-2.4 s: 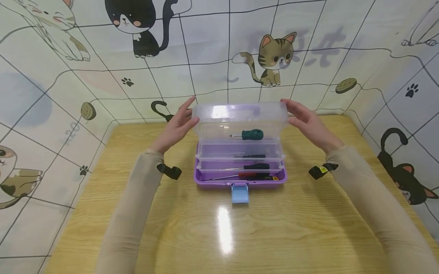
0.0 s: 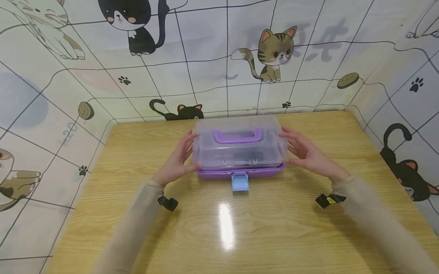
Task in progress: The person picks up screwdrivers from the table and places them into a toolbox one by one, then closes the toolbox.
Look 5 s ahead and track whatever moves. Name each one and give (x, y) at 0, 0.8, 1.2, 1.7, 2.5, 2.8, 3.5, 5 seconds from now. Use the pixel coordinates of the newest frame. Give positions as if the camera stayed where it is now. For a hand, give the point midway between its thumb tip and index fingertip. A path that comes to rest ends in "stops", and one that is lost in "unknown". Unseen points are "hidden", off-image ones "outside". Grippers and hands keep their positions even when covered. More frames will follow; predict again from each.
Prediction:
right hand: (285, 148) (282, 151) (281, 151) (284, 155) (274, 181) (260, 187) (253, 189) (249, 176)

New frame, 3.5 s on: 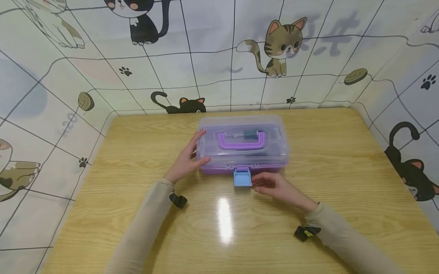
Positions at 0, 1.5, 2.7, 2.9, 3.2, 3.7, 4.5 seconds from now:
right hand: (256, 186) (253, 173) (248, 173) (248, 172) (243, 175) (248, 176) (249, 175)

